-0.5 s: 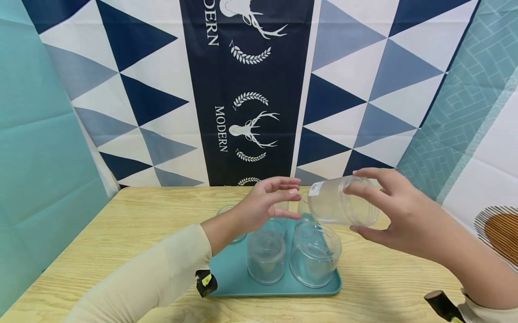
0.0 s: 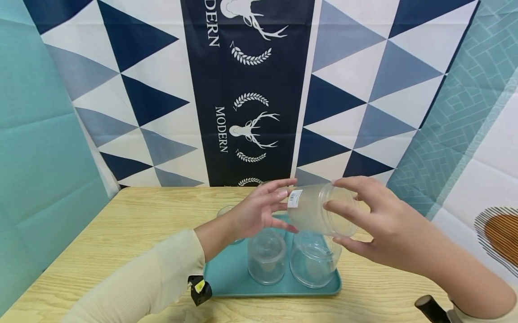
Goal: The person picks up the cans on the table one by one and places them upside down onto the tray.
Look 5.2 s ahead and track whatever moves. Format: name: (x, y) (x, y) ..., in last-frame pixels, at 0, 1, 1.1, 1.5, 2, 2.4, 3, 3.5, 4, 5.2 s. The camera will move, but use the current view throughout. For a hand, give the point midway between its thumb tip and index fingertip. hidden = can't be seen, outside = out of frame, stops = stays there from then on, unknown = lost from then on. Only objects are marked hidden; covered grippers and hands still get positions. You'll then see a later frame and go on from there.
clear plastic jar with white sticker: (322, 208) (293, 216) (289, 215) (277, 211) (261, 209) (247, 212) (226, 218) (218, 227) (212, 236) (211, 238)
left hand: (302, 188) (287, 197) (284, 197) (270, 196) (255, 194) (242, 196) (224, 206) (214, 215) (209, 221) (215, 224)
right hand: (339, 221) (310, 233) (311, 231) (321, 222) (338, 215) (349, 215) (348, 216) (346, 216) (336, 227) (330, 236)

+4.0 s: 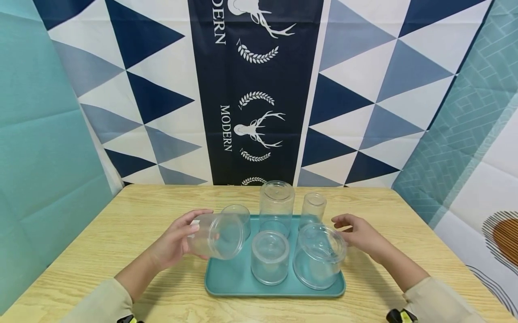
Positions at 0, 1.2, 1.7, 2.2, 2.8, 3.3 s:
clear plastic jar with white sticker: (216, 236) (215, 238) (220, 245) (222, 253) (225, 262) (227, 263)
left hand: (214, 220) (219, 224) (225, 231) (233, 244) (241, 257) (246, 262)
right hand: (340, 228) (335, 237) stops

